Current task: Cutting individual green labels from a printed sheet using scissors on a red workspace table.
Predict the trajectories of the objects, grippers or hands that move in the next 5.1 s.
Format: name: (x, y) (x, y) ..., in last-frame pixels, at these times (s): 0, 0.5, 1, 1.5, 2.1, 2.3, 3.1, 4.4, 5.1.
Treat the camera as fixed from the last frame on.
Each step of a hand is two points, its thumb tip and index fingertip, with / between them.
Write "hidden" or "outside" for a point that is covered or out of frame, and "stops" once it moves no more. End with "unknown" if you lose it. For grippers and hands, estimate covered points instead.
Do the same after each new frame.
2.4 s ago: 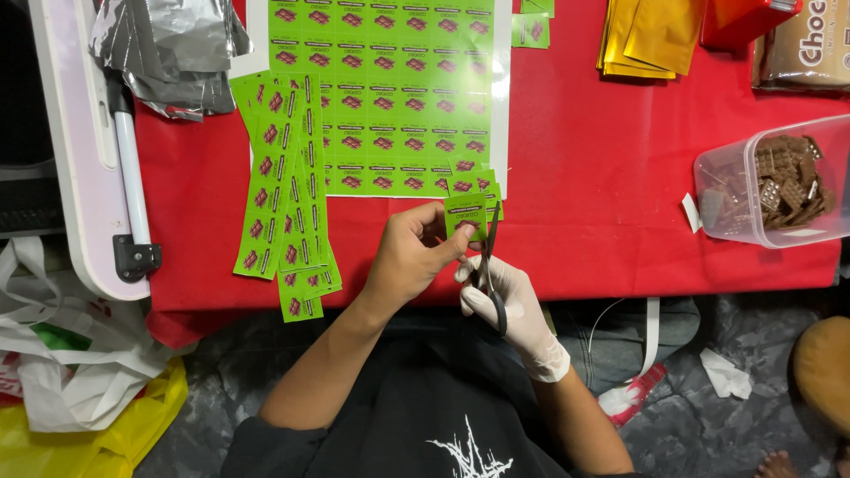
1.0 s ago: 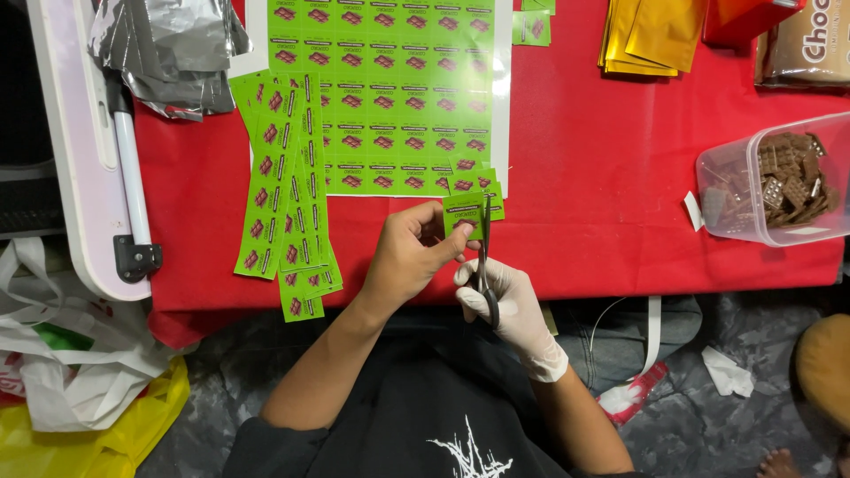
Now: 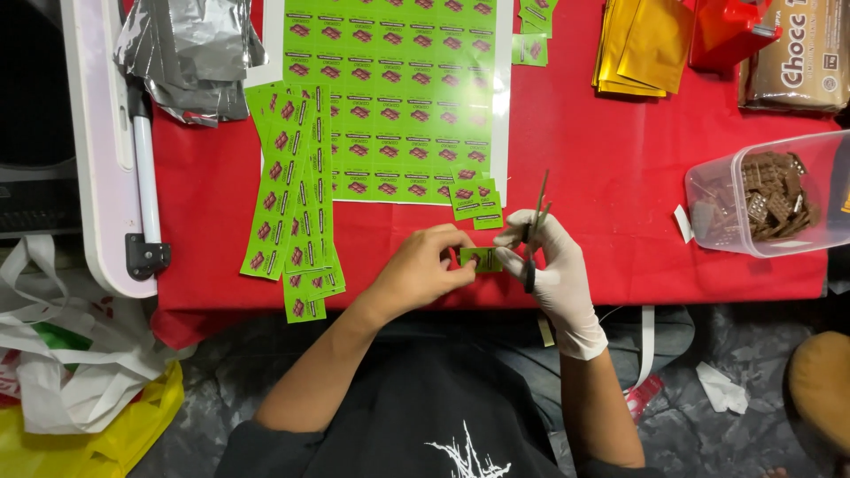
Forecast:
black-handled scissors: (535, 236) (534, 206) (524, 204) (515, 217) (514, 205) (512, 206) (533, 222) (510, 230) (572, 195)
single green label: (481, 260) (465, 191) hidden hidden hidden hidden hidden hidden hidden
small stack of green labels: (475, 200) (475, 200) (475, 200) (475, 200) (477, 211) (478, 212) (477, 212) (469, 228) (463, 212)
left hand: (475, 265)/(471, 258) (473, 194)/(475, 182) (471, 191)/(470, 176) (446, 213)/(467, 177) (456, 232)/(467, 191) (457, 233)/(473, 192) (486, 217)/(482, 203) (472, 171)/(469, 186) (476, 183)/(500, 214)
right hand: (488, 253)/(508, 220) (493, 214)/(512, 197) (493, 214)/(510, 199) (497, 230)/(515, 205) (485, 219)/(506, 195) (484, 221)/(505, 194) (478, 229)/(497, 213) (466, 263)/(486, 194) (585, 241)/(587, 182)

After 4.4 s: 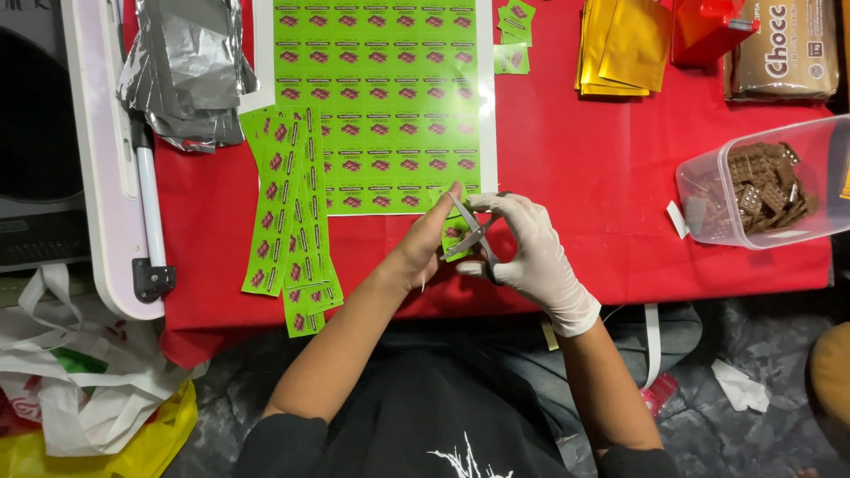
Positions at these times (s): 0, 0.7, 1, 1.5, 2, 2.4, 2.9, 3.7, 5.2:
black-handled scissors: (478, 236) (555, 198) (553, 206) stops
small stack of green labels: (457, 236) (446, 221) (449, 221) (452, 220) (461, 232) (456, 226) (456, 221) (456, 216) (433, 209)
left hand: (457, 180)/(460, 195) (461, 191)/(487, 220) (461, 199)/(486, 194) (439, 178)/(488, 188) (451, 189)/(500, 211) (440, 180)/(498, 211) (445, 178)/(495, 201) (441, 176)/(481, 175) (395, 175)/(438, 196)
right hand: (455, 270)/(471, 202) (577, 242)/(575, 183) (578, 245)/(577, 188) (586, 226)/(578, 195) (501, 219)/(501, 192) (489, 211)/(482, 205) (455, 256)/(457, 193) (452, 246)/(454, 185) (451, 214)/(453, 206)

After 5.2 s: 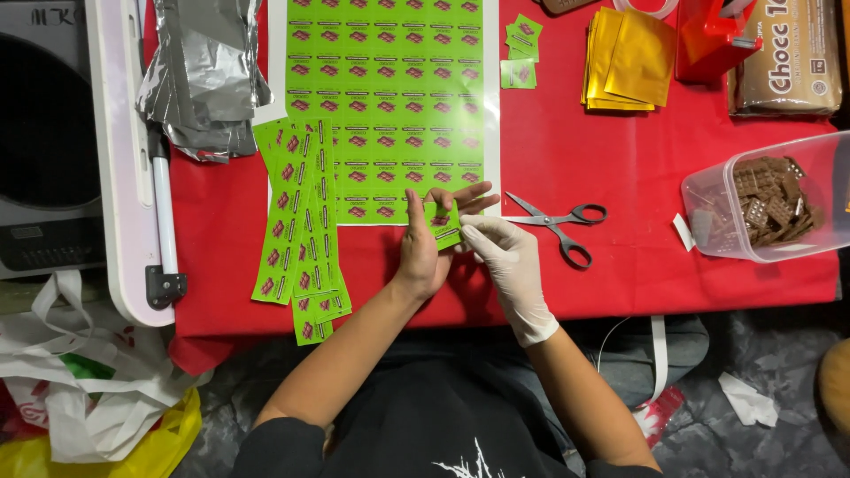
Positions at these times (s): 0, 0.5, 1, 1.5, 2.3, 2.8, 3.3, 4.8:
black-handled scissors: (554, 223) (554, 223) (554, 223) (554, 223) (571, 230) (581, 228) (598, 242) (546, 257)
small stack of green labels: (444, 223) (465, 201) (534, 71) stops
strip of green labels: (284, 214) (284, 214) (284, 214) (284, 214) (281, 210) (410, 226) (423, 234) (416, 209)
left hand: (406, 190)/(448, 211) (414, 191)/(464, 163) (434, 204)/(470, 204) (428, 226)/(437, 217) (283, 206)/(272, 202) (421, 225)/(420, 212) (436, 231)/(437, 212) (447, 228)/(463, 243)
right hand: (460, 228)/(462, 220) (482, 198)/(487, 190) (553, 77)/(546, 74) (556, 89)/(562, 84) (567, 260)/(576, 212) (579, 264)/(579, 225) (595, 274)/(607, 240) (515, 277)/(511, 260)

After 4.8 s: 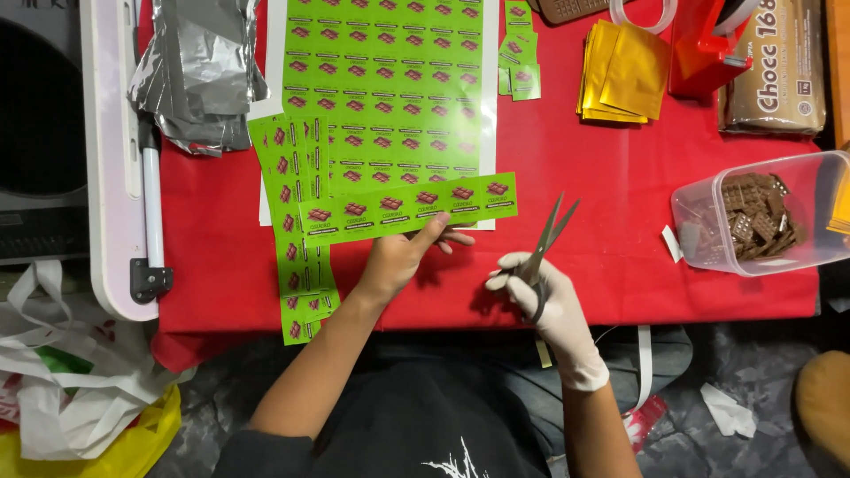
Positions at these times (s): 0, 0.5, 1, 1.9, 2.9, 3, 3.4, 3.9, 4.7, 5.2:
black-handled scissors: (537, 260) (492, 288) (496, 281) (493, 275) (492, 272) (492, 272) (488, 271) (496, 267) (532, 236) (537, 244)
strip of green labels: (408, 208) (424, 228) (425, 235) (420, 232) (418, 231) (417, 231) (411, 235) (419, 238) (416, 243) (418, 221)
single green label: hidden hidden hidden hidden hidden hidden hidden (516, 229) (477, 230) (477, 230)
left hand: (439, 228)/(453, 244) (447, 251)/(464, 261) (453, 257)/(451, 278) (457, 249)/(473, 260) (458, 250)/(478, 260) (459, 247)/(479, 259) (457, 250)/(477, 266) (459, 256)/(474, 274) (472, 266)/(484, 283) (432, 232)/(462, 249)
right hand: (504, 280)/(501, 263) (472, 318)/(463, 304) (470, 307)/(464, 296) (460, 298)/(463, 306) (462, 300)/(467, 313) (459, 301)/(466, 314) (460, 303)/(466, 310) (469, 294)/(468, 304) (499, 256)/(498, 254) (501, 269)/(503, 257)

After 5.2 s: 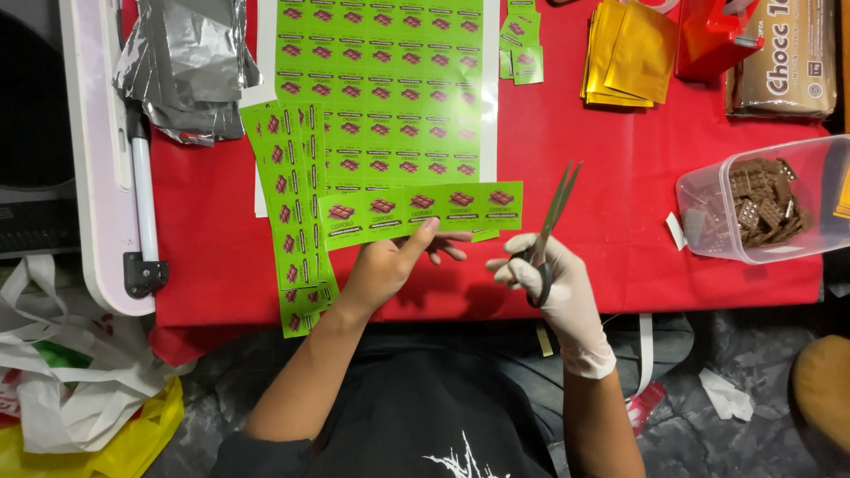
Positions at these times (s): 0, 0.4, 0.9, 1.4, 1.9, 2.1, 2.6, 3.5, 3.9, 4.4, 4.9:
black-handled scissors: (545, 236) (487, 284) (490, 277) (492, 276) (494, 274) (493, 274) (490, 271) (490, 263) (492, 259) stops
strip of green labels: (421, 212) (410, 199) (436, 220) (440, 223) (440, 224) (439, 223) (433, 223) stops
left hand: (435, 224)/(466, 241) (425, 216)/(441, 225) (448, 236)/(463, 257) (454, 237)/(470, 260) (455, 237)/(466, 265) (455, 238)/(466, 264) (445, 239)/(463, 256) (446, 233)/(465, 256) (449, 236)/(460, 252) stops
right hand: (506, 262)/(508, 248) (462, 314)/(456, 298) (460, 303)/(460, 301) (461, 305)/(464, 303) (463, 301)/(463, 301) (462, 299)/(464, 303) (457, 292)/(462, 306) (462, 289)/(465, 301) (466, 281)/(467, 297) (466, 275)/(468, 290) (467, 274)/(468, 290)

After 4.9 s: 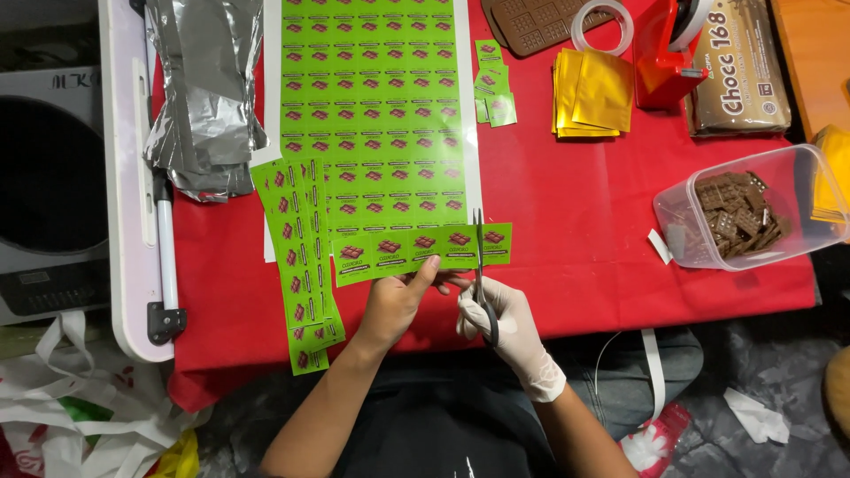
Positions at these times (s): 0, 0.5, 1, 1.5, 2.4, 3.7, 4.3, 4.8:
black-handled scissors: (481, 279) (481, 278) (480, 277) (479, 276) (514, 259) (470, 298) stops
strip of green labels: (424, 250) (424, 251) (425, 253) (407, 254) (420, 237) (435, 250) stops
left hand: (443, 263)/(455, 283) (436, 268)/(445, 285) (443, 265)/(451, 277) (437, 257)/(447, 275) (418, 248)/(435, 270) (436, 265)/(438, 268) (437, 257)/(444, 276) (446, 252)/(452, 274)
right hand: (458, 300)/(461, 315) (459, 300)/(461, 313) (457, 299)/(460, 314) (455, 301)/(459, 314) (483, 275)/(480, 277) (442, 322)/(447, 330) stops

